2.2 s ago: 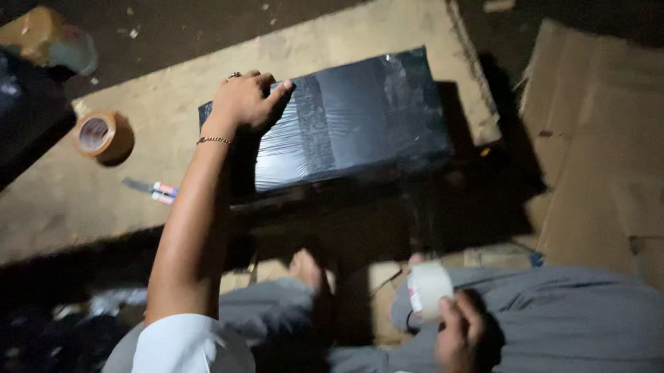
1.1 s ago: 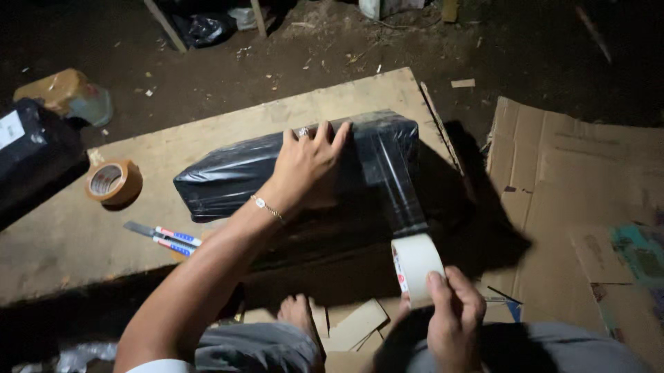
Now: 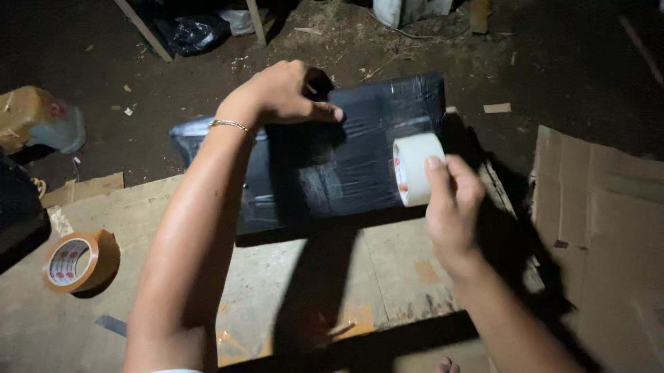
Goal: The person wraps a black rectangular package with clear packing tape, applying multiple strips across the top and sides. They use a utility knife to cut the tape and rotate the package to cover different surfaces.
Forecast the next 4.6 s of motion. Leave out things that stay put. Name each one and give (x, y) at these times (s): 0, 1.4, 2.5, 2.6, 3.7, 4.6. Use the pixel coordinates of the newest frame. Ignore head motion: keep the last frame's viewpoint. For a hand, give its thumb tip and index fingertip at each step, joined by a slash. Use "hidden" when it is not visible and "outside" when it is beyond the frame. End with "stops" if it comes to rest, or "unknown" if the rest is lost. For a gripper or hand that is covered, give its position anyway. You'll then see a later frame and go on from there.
black plastic-wrapped rectangular package: (311, 155) (336, 247) stops
clear packing tape roll: (419, 170) (443, 202) (440, 238) (436, 237) (447, 252) (444, 251)
red, white and blue utility knife: (118, 328) (118, 328) (525, 157) (494, 147) (539, 108) (539, 114)
left hand: (336, 118)/(320, 91) (146, 310)/(137, 319) (427, 226)/(379, 199) (422, 226)/(382, 212) (455, 257)/(434, 226) (448, 246)/(432, 225)
right hand: (433, 159)/(418, 174) (459, 212)/(472, 193) (569, 136)/(529, 138) (537, 147)/(504, 146) (452, 175)/(487, 138) (448, 191)/(473, 162)

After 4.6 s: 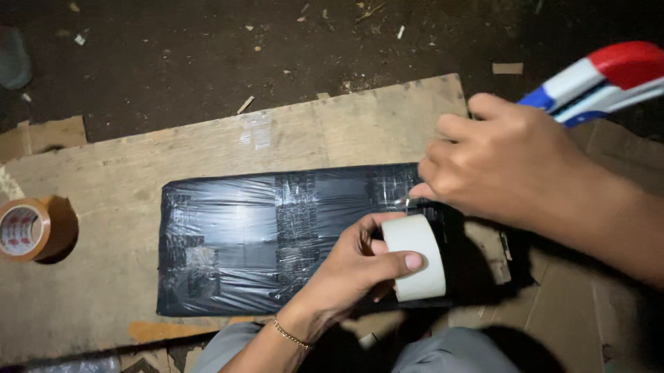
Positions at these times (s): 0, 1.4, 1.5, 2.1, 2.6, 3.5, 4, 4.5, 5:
black plastic-wrapped rectangular package: (299, 240) (299, 240) (299, 240) (299, 240) (299, 240) (317, 219) (318, 209) (338, 192) (323, 229)
clear packing tape roll: (414, 257) (87, 295) (92, 291) outside outside (141, 208) (146, 226) (170, 300) (216, 294)
red, white and blue utility knife: (550, 104) (481, 242) (478, 248) (530, 150) (116, 323) (105, 286) stops
left hand: (417, 258)/(407, 222) (67, 308)/(12, 281) (64, 302)/(17, 274) outside outside (166, 213)/(127, 210) (199, 237)/(122, 221) (259, 281)/(147, 295) (225, 305)/(192, 269)
right hand: (427, 193)/(461, 163) (370, 225)/(386, 162) (387, 252)/(394, 195) (517, 144)/(561, 123) (115, 323)/(104, 294) (453, 201)/(441, 193) (426, 180)/(411, 172) (478, 107)/(456, 103) (287, 275)/(295, 223)

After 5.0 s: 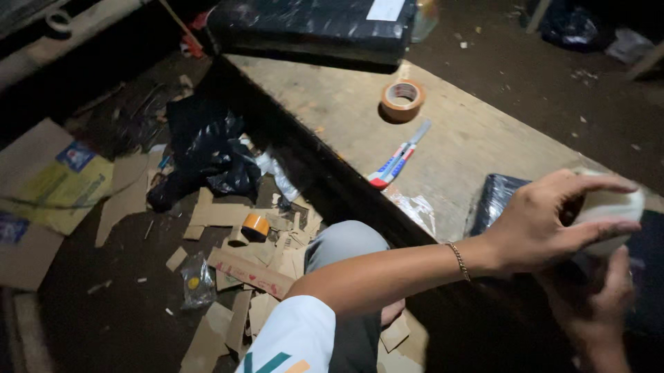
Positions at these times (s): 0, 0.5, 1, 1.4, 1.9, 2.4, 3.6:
clear packing tape roll: (604, 216) (526, 221) (586, 253) (553, 309) (530, 259) (542, 245) (533, 244)
left hand: (612, 225)/(604, 191) (523, 179)/(531, 183) (570, 237)/(577, 236) (562, 204)/(554, 206) (537, 193)/(522, 176) (542, 190)/(527, 184) (500, 197)/(501, 179)
right hand: (544, 268)/(594, 247) (541, 260)/(550, 245) (571, 288)/(576, 276) (574, 304)/(541, 311) (530, 261)/(517, 260) (544, 237)/(537, 232) (535, 240)/(527, 238)

